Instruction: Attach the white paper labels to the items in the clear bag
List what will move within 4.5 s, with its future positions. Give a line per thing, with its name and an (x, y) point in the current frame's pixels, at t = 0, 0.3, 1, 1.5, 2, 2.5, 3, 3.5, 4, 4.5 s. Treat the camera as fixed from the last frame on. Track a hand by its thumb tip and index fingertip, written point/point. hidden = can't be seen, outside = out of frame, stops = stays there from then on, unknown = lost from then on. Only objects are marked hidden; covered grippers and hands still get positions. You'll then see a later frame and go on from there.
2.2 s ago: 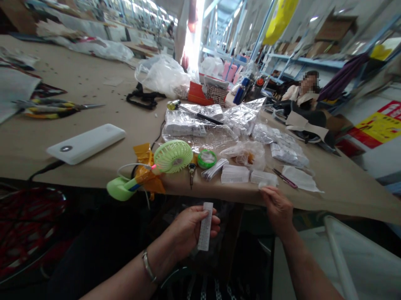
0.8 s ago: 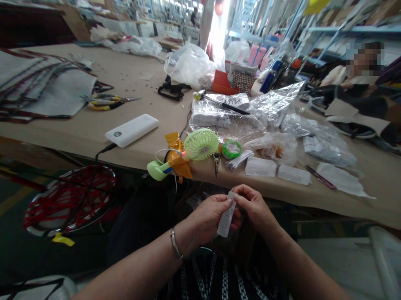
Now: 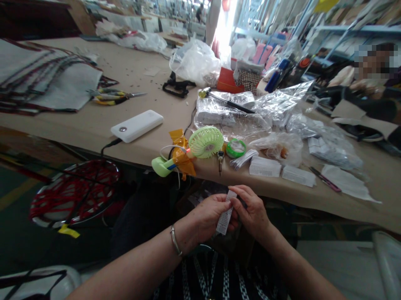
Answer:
white printed paper labels: (226, 213) (225, 214) (218, 189) (218, 185) (219, 183) (219, 182) hidden hidden hidden hidden
left hand: (239, 204)/(238, 208) (238, 203)/(236, 207) (223, 193)/(225, 196) (217, 180)/(221, 185) (217, 178)/(221, 184) (216, 175)/(219, 183) (209, 189)/(214, 184) (209, 199)/(213, 200) (211, 206)/(215, 212) (212, 208)/(216, 214)
right hand: (234, 199)/(228, 189) (234, 198)/(231, 185) (222, 187)/(222, 189) (222, 181)/(222, 182) (223, 179)/(223, 181) (223, 176)/(223, 179) (240, 164)/(235, 160) (245, 168)/(239, 161) (242, 167)/(237, 167) (246, 168)/(243, 172)

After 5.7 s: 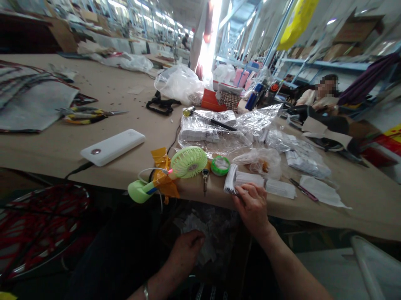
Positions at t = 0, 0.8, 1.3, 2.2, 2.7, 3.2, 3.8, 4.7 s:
white printed paper labels: hidden (234, 187) (226, 203) (228, 227) (232, 224) (230, 227) (226, 237) (216, 232)
left hand: (202, 239)/(206, 244) (228, 224)/(231, 230) (230, 199)/(236, 205) (232, 214)/(235, 218) (237, 214)/(240, 214) (238, 217)/(239, 218) (232, 221)/(234, 226) (227, 224)/(227, 224)
right hand: (235, 195)/(234, 189) (237, 199)/(234, 196) (236, 219)/(232, 220) (257, 206)/(251, 203) (236, 225)/(229, 226) (238, 236)/(231, 232) (274, 204)/(269, 198) (221, 243)/(215, 246)

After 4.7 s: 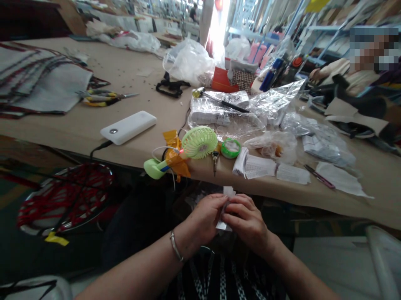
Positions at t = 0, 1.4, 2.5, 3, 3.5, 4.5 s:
white printed paper labels: (224, 208) (226, 226) (220, 219) (213, 189) (214, 185) (214, 194)
left hand: (235, 201)/(235, 201) (235, 213)/(238, 222) (228, 207)/(230, 215) (216, 191)/(219, 193) (212, 181)/(216, 186) (211, 190)/(215, 194)
right hand: (229, 217)/(223, 220) (232, 214)/(223, 198) (227, 201)/(228, 204) (217, 188)/(218, 190) (218, 181)/(217, 184) (218, 190)/(218, 193)

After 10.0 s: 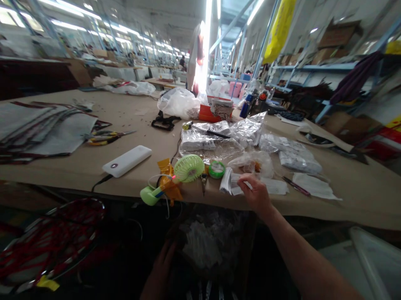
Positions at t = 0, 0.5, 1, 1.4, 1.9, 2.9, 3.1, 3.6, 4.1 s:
white printed paper labels: hidden hidden (230, 188) (228, 208) (223, 221) (227, 229) (228, 229) (226, 232) (227, 233)
left hand: (170, 266)/(176, 244) (187, 261)/(192, 247) (210, 242)/(214, 241) (227, 204)/(230, 207) (228, 212)/(229, 211) (235, 221)/(237, 222) (236, 222)/(237, 223) (232, 222)/(233, 224) (233, 222)/(236, 225)
right hand: (237, 183)/(236, 183) (233, 196)/(229, 191) (232, 197)/(232, 199) (232, 222)/(228, 225) (241, 198)/(237, 192) (233, 239)/(228, 243) (233, 242)/(228, 245) (266, 202)/(267, 190) (264, 208)/(258, 206)

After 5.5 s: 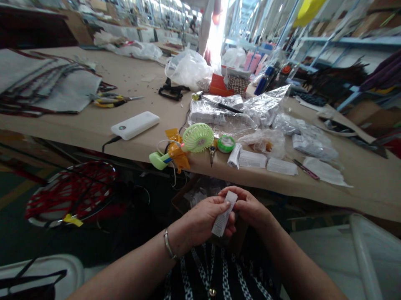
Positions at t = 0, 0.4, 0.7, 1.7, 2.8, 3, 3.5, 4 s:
white printed paper labels: (224, 213) (221, 215) (215, 211) (204, 203) (210, 177) (210, 176) (210, 173) (209, 181)
left hand: (233, 202)/(235, 208) (230, 203)/(231, 212) (223, 201)/(226, 206) (210, 191)/(213, 196) (208, 172)/(212, 176) (209, 170)/(212, 175) (209, 168)/(212, 174) (208, 173)/(210, 179)
right hand: (231, 205)/(224, 193) (227, 203)/(221, 192) (223, 201)/(218, 189) (211, 186)/(212, 187) (214, 171)/(213, 175) (214, 171)/(213, 173) (214, 168)/(213, 171) (217, 178)/(216, 176)

